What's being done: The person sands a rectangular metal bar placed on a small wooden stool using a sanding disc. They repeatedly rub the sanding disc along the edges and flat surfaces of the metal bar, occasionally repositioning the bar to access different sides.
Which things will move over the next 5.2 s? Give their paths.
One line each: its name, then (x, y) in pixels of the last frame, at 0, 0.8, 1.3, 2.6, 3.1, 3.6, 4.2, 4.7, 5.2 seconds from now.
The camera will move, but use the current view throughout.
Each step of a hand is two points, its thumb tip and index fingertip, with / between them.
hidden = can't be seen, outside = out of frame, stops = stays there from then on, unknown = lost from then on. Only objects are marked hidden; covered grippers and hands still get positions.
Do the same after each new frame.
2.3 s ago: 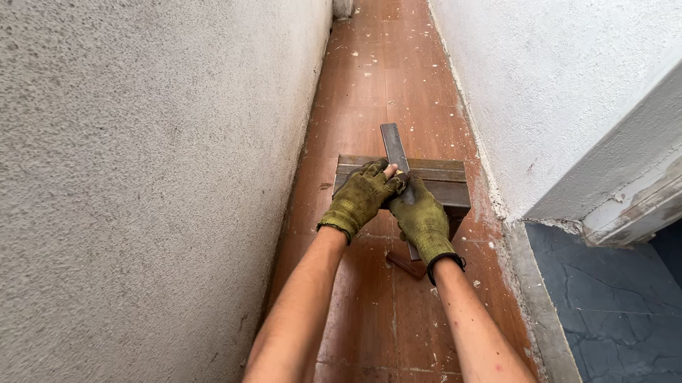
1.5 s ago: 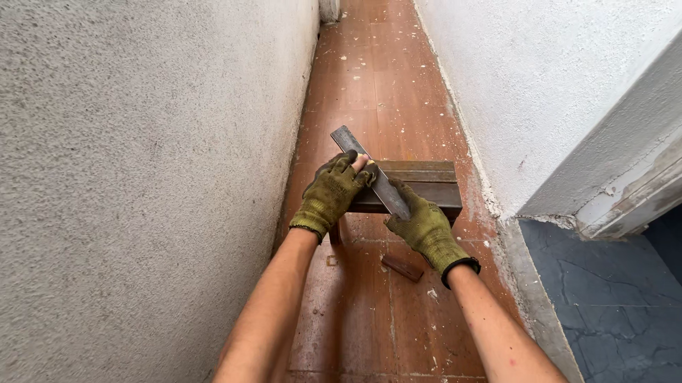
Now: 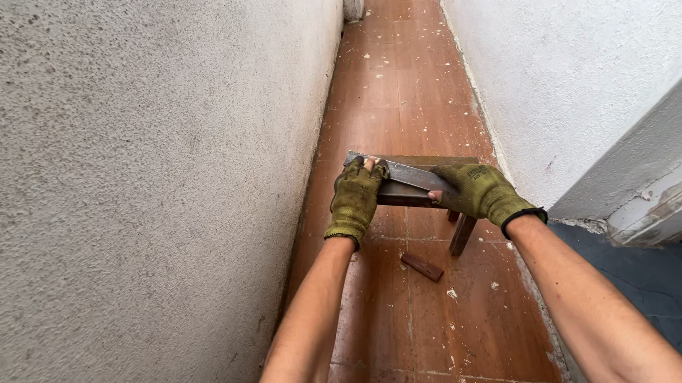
flat rectangular metal bar: (411, 177) (406, 179) (409, 184) (403, 186) stops
round brown sanding disc: (376, 168) (370, 166) (382, 174) (364, 182) (362, 174) (362, 179) (361, 184) (364, 184) (377, 185)
left hand: (368, 184)/(383, 167) (368, 177)/(370, 162) (377, 181)/(382, 165) (356, 201)/(366, 175) (353, 194)/(365, 174) (354, 195)/(369, 178) (349, 202)/(363, 180) (344, 204)/(354, 175) (368, 195)/(371, 185)
right hand: (430, 197)/(432, 173) (424, 196)/(434, 177) (433, 171)/(441, 171) (436, 173)/(442, 184) (435, 173)/(441, 180) (433, 175)/(440, 185) (431, 178)/(437, 184) stops

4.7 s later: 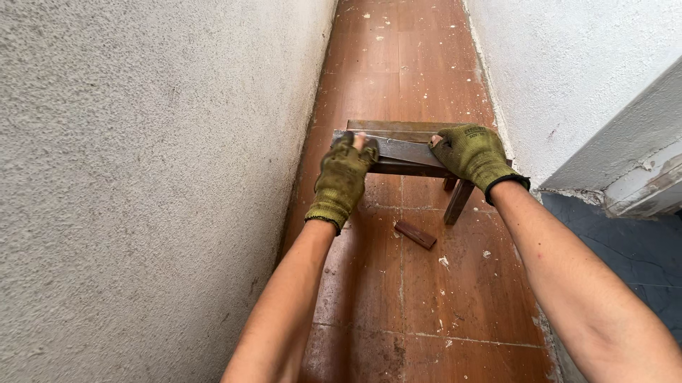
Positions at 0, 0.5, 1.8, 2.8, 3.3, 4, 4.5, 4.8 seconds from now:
round brown sanding disc: (364, 146) (378, 148) (378, 143) (377, 144) (376, 140) (361, 138) (364, 139) (350, 136)
left hand: (344, 167)/(355, 136) (368, 158)/(372, 147) (372, 159)/(381, 139) (372, 164)/(381, 143) (372, 158)/(378, 138) (356, 155)/(357, 137) (357, 162)/(371, 139) (354, 149)/(363, 134)
right hand: (435, 138)/(440, 146) (436, 136)/(441, 142) (454, 149)/(457, 138) (449, 183)/(457, 147) (446, 166)/(467, 142) (441, 170)/(457, 141) (443, 171)/(457, 141) (448, 169)/(458, 142)

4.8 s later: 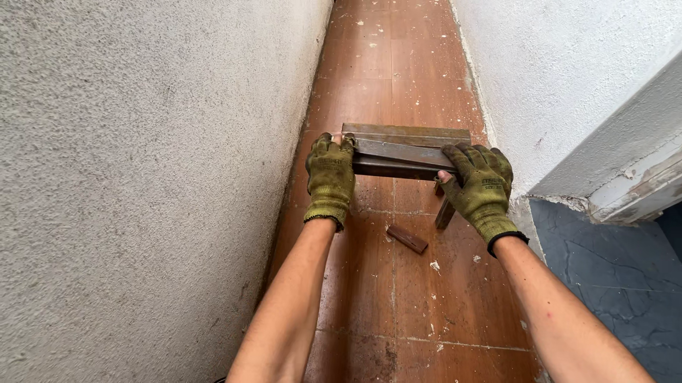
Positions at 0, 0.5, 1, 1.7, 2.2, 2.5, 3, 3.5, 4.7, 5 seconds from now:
round brown sanding disc: (343, 143) (351, 148) (364, 161) (342, 152) (352, 149) (387, 151) (365, 154) (406, 161) (369, 163) (350, 155)
left hand: (346, 155)/(356, 141) (346, 170)/(360, 146) (354, 170)/(364, 152) (341, 168)/(350, 143) (358, 164)/(362, 146) (384, 156)/(387, 143) (362, 160)/(369, 145) (391, 167)/(396, 152) (357, 172)/(372, 155) (345, 174)/(360, 146)

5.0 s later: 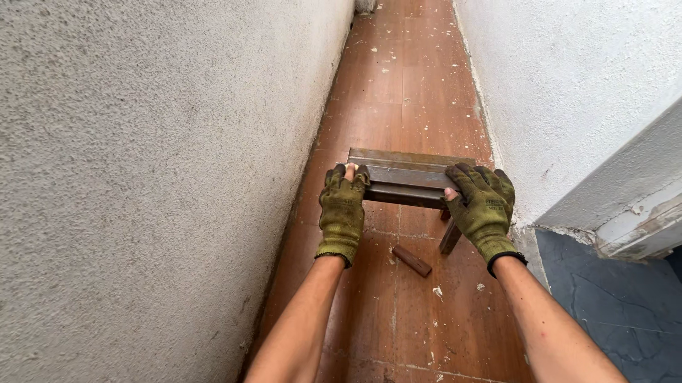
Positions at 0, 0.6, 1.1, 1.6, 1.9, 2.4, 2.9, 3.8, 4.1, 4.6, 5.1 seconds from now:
round brown sanding disc: (355, 176) (406, 184) (409, 172) (380, 170) (393, 170) (399, 174) (403, 179) (410, 181) (404, 182) (396, 176) (404, 178)
left hand: (349, 194)/(365, 167) (396, 185)/(407, 173) (407, 189)/(421, 174) (384, 183)/(396, 168) (392, 184)/(407, 169) (396, 187)/(411, 169) (396, 183)/(407, 177) (397, 190)/(409, 176) (395, 196)/(412, 182) (395, 193)/(408, 179) (405, 189)/(412, 174)

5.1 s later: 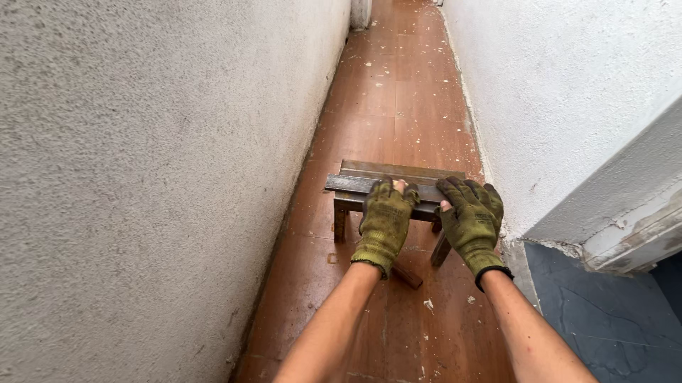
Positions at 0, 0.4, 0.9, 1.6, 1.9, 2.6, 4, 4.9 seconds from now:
flat rectangular metal bar: (403, 189) (409, 190) (403, 191) (405, 189) (406, 190) (410, 195) (419, 192) (418, 187)
round brown sanding disc: (404, 191) (378, 184) (355, 194) (372, 196) (403, 204) (423, 201) hidden (518, 211)
left hand: (405, 202)/(412, 188) (383, 200)/(396, 191) (353, 202)/(362, 191) (350, 203)/(378, 191) (402, 203)/(403, 190) (379, 212)/(364, 181) (394, 221)/(390, 184) (408, 206)/(382, 186)
right hand: (445, 202)/(444, 183) (446, 203)/(445, 184) (445, 200)/(446, 184) (448, 200)/(449, 183) (432, 209)/(443, 180) (422, 206)/(409, 189) (490, 216)/(486, 218) (521, 203)/(514, 206)

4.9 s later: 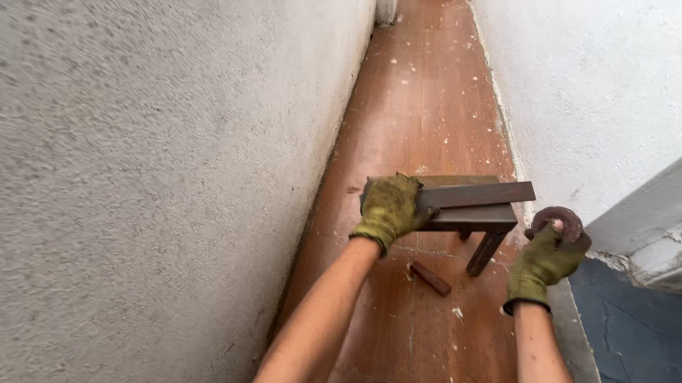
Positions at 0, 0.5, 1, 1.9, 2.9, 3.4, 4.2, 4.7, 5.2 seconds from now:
round brown sanding disc: (556, 226) (477, 205) (481, 206) (474, 194) (488, 203) (494, 201) (462, 194) (452, 195) (446, 200)
left hand: (439, 216)/(411, 194) (427, 212)/(409, 191) (419, 197)/(413, 191) (416, 193)/(413, 187) (413, 191)/(409, 186) (414, 189)/(409, 187) (414, 186)/(410, 180) (414, 183)/(408, 180) (419, 182)/(409, 183)
right hand: (561, 217)/(551, 220) (465, 216)/(457, 191) (467, 214)/(450, 193) (473, 201)/(465, 187) (483, 210)/(480, 184) (485, 212)/(483, 188) (453, 204)/(453, 178) (453, 202)/(443, 184) (450, 207)/(432, 186)

